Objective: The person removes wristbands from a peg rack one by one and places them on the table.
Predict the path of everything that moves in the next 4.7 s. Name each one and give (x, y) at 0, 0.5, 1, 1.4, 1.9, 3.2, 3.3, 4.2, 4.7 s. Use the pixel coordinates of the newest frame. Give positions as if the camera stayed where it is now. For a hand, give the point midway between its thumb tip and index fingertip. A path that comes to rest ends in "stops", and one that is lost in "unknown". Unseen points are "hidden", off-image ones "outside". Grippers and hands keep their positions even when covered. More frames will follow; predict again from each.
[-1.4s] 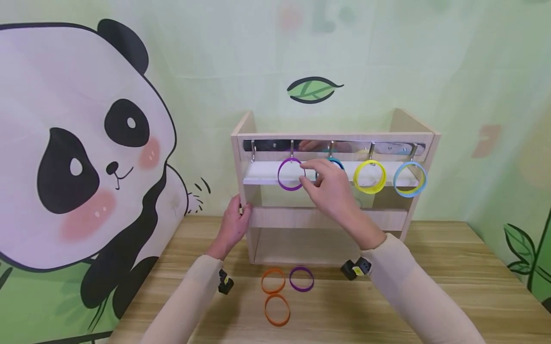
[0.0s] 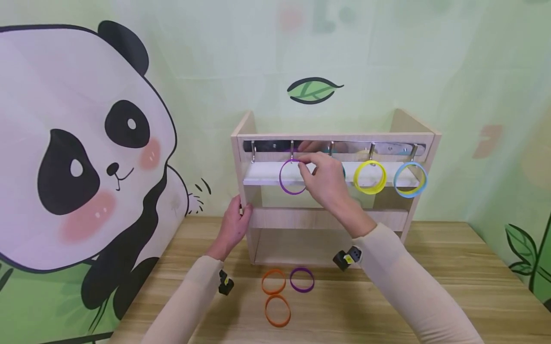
purple wristband: (294, 177) (293, 176) (295, 193) (298, 212) (303, 237) (309, 291) (310, 295) (313, 310) (310, 311)
right hand: (293, 162) (293, 160) (293, 177) (295, 194) (298, 218) (302, 267) (303, 269) (303, 285) (301, 286)

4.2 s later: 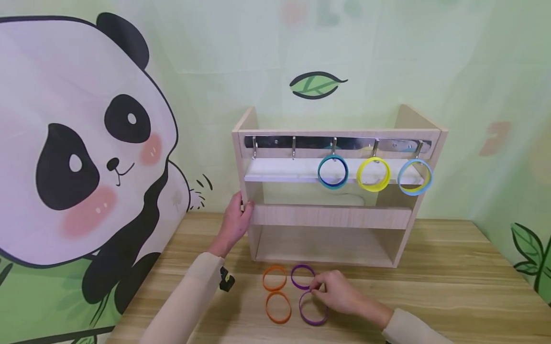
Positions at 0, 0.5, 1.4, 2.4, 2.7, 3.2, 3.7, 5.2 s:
right hand: (304, 282) (302, 283) (300, 279) (308, 259) (315, 242) (331, 208) (336, 172) (330, 161)

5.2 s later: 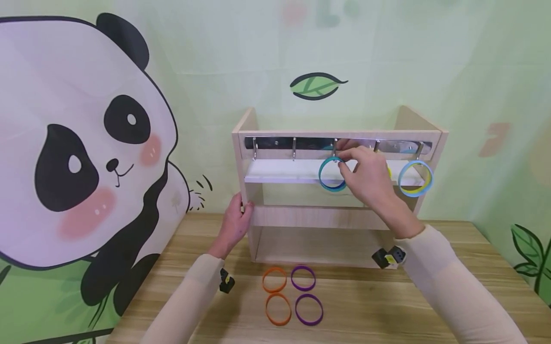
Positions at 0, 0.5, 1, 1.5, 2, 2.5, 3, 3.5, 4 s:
teal wristband: (333, 175) (334, 177) (334, 180) (336, 198) (341, 217) (338, 242) (341, 259) (344, 273) (345, 285)
right hand: (331, 162) (330, 162) (330, 165) (331, 181) (334, 201) (330, 225) (331, 240) (333, 254) (335, 262)

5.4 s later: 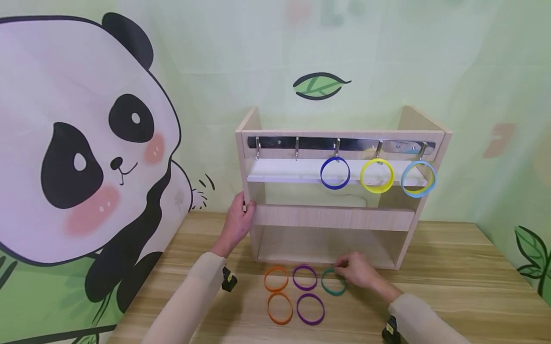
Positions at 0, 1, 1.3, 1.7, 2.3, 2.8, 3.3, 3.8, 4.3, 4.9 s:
right hand: (327, 261) (327, 257) (325, 255) (325, 248) (331, 227) (340, 204) (346, 181) (340, 167) (337, 161) (332, 162)

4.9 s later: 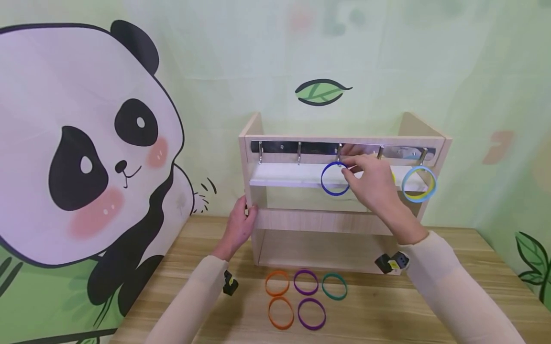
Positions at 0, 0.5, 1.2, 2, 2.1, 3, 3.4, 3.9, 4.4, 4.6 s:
dark blue wristband: (336, 179) (337, 181) (344, 200) (346, 239) (346, 244) (346, 285) (347, 299) (346, 313) stops
right hand: (334, 166) (335, 165) (344, 183) (341, 221) (340, 227) (337, 265) (337, 276) (336, 287) (334, 294) (333, 293)

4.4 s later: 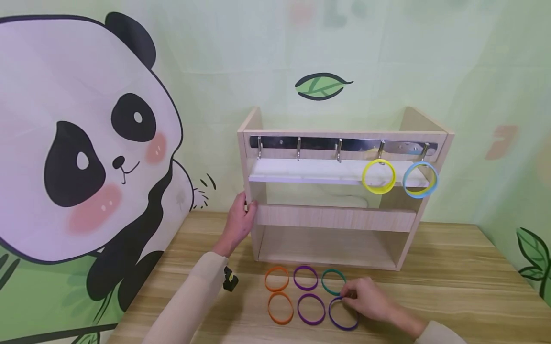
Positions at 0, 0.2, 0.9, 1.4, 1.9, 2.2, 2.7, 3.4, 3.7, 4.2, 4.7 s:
right hand: (333, 289) (333, 289) (334, 277) (339, 259) (347, 238) (353, 225) (369, 194) (378, 167) stops

